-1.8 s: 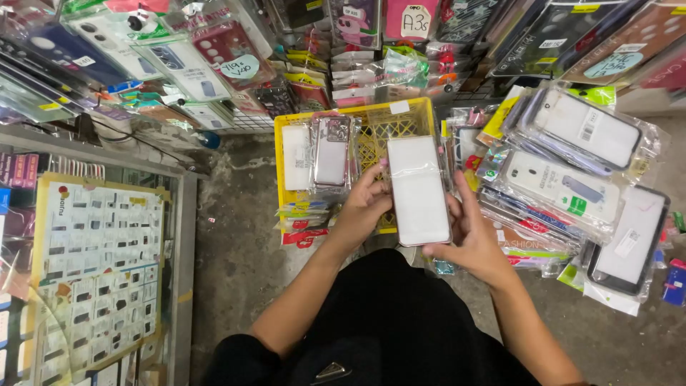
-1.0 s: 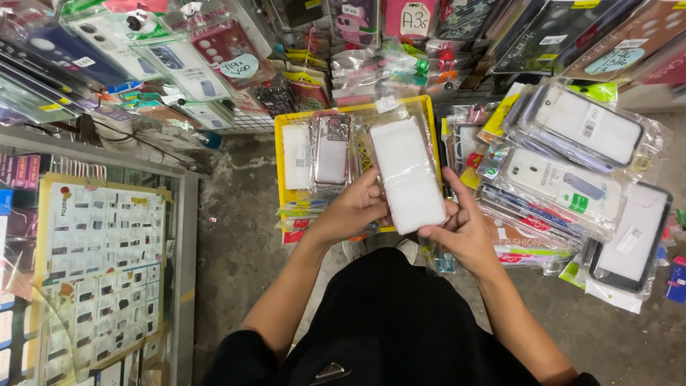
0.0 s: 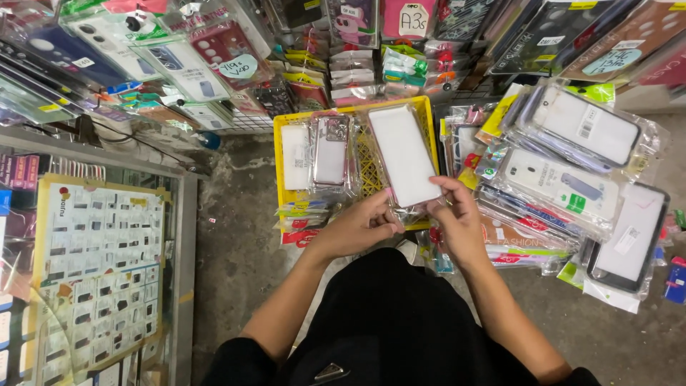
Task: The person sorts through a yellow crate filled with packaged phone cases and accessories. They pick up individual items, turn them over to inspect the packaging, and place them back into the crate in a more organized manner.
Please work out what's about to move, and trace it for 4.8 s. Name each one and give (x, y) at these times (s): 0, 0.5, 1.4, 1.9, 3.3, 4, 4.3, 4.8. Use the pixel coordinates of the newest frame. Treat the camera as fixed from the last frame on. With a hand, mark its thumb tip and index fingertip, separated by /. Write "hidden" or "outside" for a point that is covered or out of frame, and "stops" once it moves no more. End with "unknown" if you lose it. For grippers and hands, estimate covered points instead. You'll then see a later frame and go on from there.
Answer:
bagged pink-rimmed case with white insert: (404, 155) (391, 165) (366, 152) (363, 149) (421, 187) (429, 208) (433, 213) (427, 184)
left hand: (394, 229)/(397, 187) (385, 196)/(383, 178) (356, 204)/(357, 195) (337, 191)/(331, 185) (413, 200)/(408, 199) (425, 215)/(423, 207) (415, 216)/(410, 216) (403, 207)/(396, 214)
right hand: (433, 207)/(433, 180) (420, 242)/(414, 199) (390, 202)/(388, 198) (386, 197)/(387, 196) (464, 199)/(460, 197) (452, 218)/(446, 211) (458, 209)/(450, 208) (446, 218)/(458, 223)

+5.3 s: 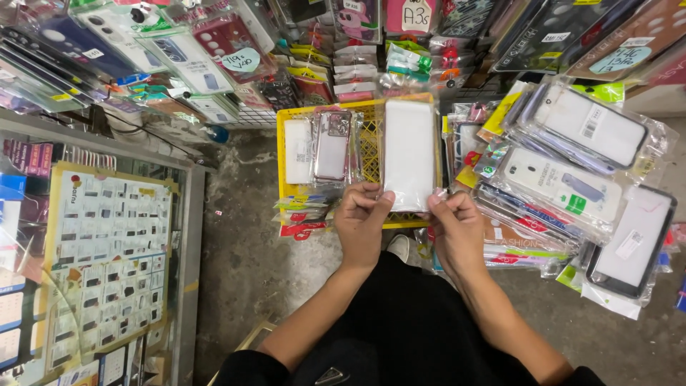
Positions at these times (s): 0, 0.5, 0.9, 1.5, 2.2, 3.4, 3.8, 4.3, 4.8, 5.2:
bagged pink-rimmed case with white insert: (409, 154) (418, 152) (408, 163) (376, 149) (341, 199) (340, 199) (322, 195) (322, 195) (323, 212) (338, 214)
left hand: (388, 197)/(376, 207) (385, 195)/(375, 177) (402, 205)/(391, 182) (347, 187)/(351, 184) (334, 199)/(339, 188) (349, 243)/(353, 199) (331, 190)/(329, 171) (266, 232)/(278, 192) (292, 232)/(284, 197) (297, 235)/(290, 197)
right hand: (438, 200)/(448, 209) (419, 199)/(433, 183) (427, 199)/(431, 203) (409, 179)/(398, 176) (361, 200)/(366, 192) (325, 158)/(359, 151) (320, 159)/(340, 149) (337, 244)/(340, 181) (338, 233)/(326, 205) (355, 233)/(338, 206)

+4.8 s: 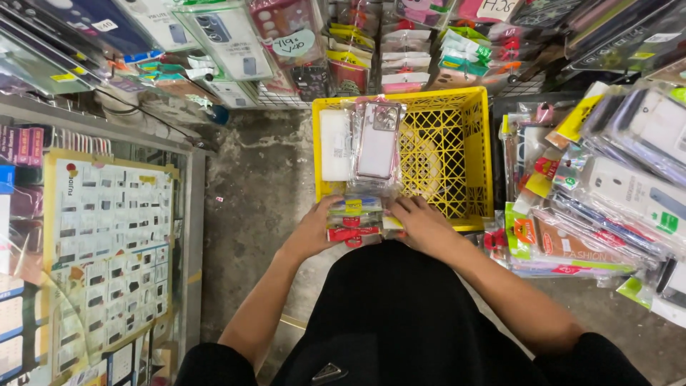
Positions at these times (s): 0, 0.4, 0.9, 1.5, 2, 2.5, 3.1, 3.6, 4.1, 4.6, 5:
bagged pink-rimmed case with white insert: (393, 218) (413, 222) (456, 214) (460, 223) (467, 223) (468, 219) (454, 208) (461, 190) (470, 157) (468, 138) (488, 150)
bundle of packaged cases with colorful headers: (355, 219) (363, 221) (350, 222) (402, 240) (427, 220) (425, 220) (432, 216) (437, 188) (426, 165) (428, 164) (435, 163)
left hand: (350, 236)/(340, 197) (357, 241)/(350, 198) (353, 244)/(343, 202) (406, 271)/(395, 214) (425, 245)/(414, 199) (421, 244)/(417, 197) (425, 250)/(444, 183) (429, 211)/(424, 168) (444, 179)/(412, 136) (437, 149)/(402, 113) (447, 156)/(420, 120)
right hand: (401, 239)/(389, 208) (422, 240)/(407, 211) (467, 230)/(456, 202) (478, 237)/(463, 208) (476, 236)/(472, 208) (419, 177)/(422, 177) (464, 248)/(465, 200) (471, 195)/(459, 168) (467, 158)/(482, 131) (490, 142)/(471, 122) (505, 136)/(481, 135)

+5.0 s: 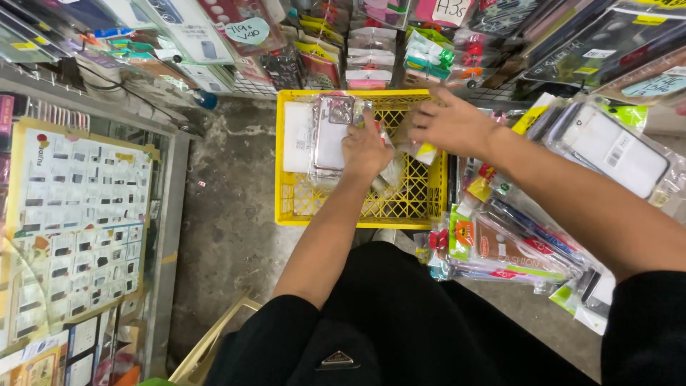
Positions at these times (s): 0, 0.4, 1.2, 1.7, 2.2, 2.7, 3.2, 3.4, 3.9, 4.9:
bagged pink-rimmed case with white insert: (418, 145) (415, 170) hidden hidden hidden hidden hidden hidden hidden hidden
bundle of packaged cases with colorful headers: (383, 157) (388, 143) (405, 106) (397, 104) (380, 108) (378, 108) (402, 102) (398, 102) (398, 100) (395, 110)
left hand: (388, 149)/(363, 111) (395, 142)/(372, 106) (392, 104)/(389, 100) (353, 136)/(352, 116) (310, 151)/(299, 124) (348, 155)/(341, 122) (388, 144)/(367, 91) (388, 146)/(357, 84) (389, 136)/(359, 81) (305, 133)/(293, 113)
right hand: (434, 131)/(412, 129) (423, 160)/(409, 164) (420, 131)/(417, 76) (382, 125)/(379, 103) (348, 141)/(351, 107) (370, 135)/(368, 110) (410, 95)/(447, 63) (399, 96)/(429, 85) (410, 106)/(418, 83) (331, 140)/(335, 123)

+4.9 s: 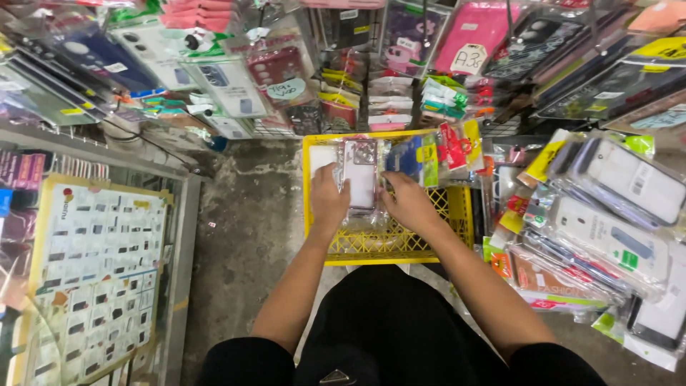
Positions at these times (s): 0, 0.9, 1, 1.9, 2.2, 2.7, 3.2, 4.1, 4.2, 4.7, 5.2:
stack of bagged clear cases with camera cutouts: (360, 175) (367, 183) (366, 184) (369, 187) (378, 181) (379, 183) (368, 184) (363, 184) (361, 184) (351, 184) (364, 181)
flat white packet with barcode: (322, 160) (322, 160) (322, 160) (322, 160) (322, 160) (322, 160) (312, 174) stops
left hand: (347, 182)/(335, 164) (334, 201)/(311, 174) (334, 202)/(311, 176) (334, 195)/(313, 173) (343, 201)/(331, 176) (311, 215)/(309, 192) (299, 206)/(306, 193) (302, 196)/(302, 194) stops
right hand: (380, 190)/(382, 174) (373, 202)/(381, 195) (376, 203)/(382, 194) (378, 202)/(379, 193) (380, 202)/(379, 192) (379, 205)/(382, 198) (372, 198)/(373, 189) (368, 192)/(366, 189) (364, 194)/(364, 190) (354, 189)/(357, 188) (363, 187)/(365, 186)

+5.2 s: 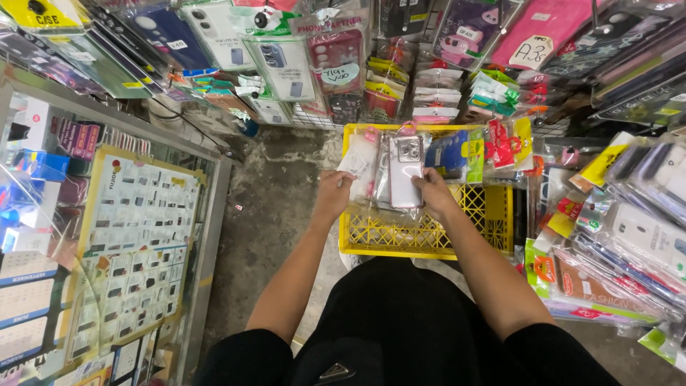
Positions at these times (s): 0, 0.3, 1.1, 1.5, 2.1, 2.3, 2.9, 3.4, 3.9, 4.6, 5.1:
stack of bagged clear cases with camera cutouts: (405, 172) (407, 170) (407, 166) (407, 164) (417, 162) (410, 163) (401, 158) (452, 145) (413, 165) stops
flat white packet with barcode: (358, 162) (359, 161) (359, 162) (359, 162) (361, 162) (358, 163) (359, 165) (385, 165) (372, 156) (344, 157) (354, 161)
left hand: (350, 178)/(353, 178) (353, 180)/(351, 178) (349, 180)/(352, 178) (348, 179)/(351, 178) (353, 181)/(348, 180) (355, 181)/(349, 178) (352, 177)/(353, 176) (386, 183)/(385, 180) (363, 188)/(369, 171) (346, 187)/(346, 179) (356, 188)/(347, 171)
right hand: (412, 176)/(414, 175) (414, 174)/(415, 171) (416, 169)/(417, 169) (417, 166)/(417, 168) (431, 162)/(431, 162) (419, 166)/(419, 165) (407, 160)/(412, 157) (460, 154)/(469, 152) (419, 168)/(425, 167) (419, 168)/(425, 166) (425, 167)/(435, 160)

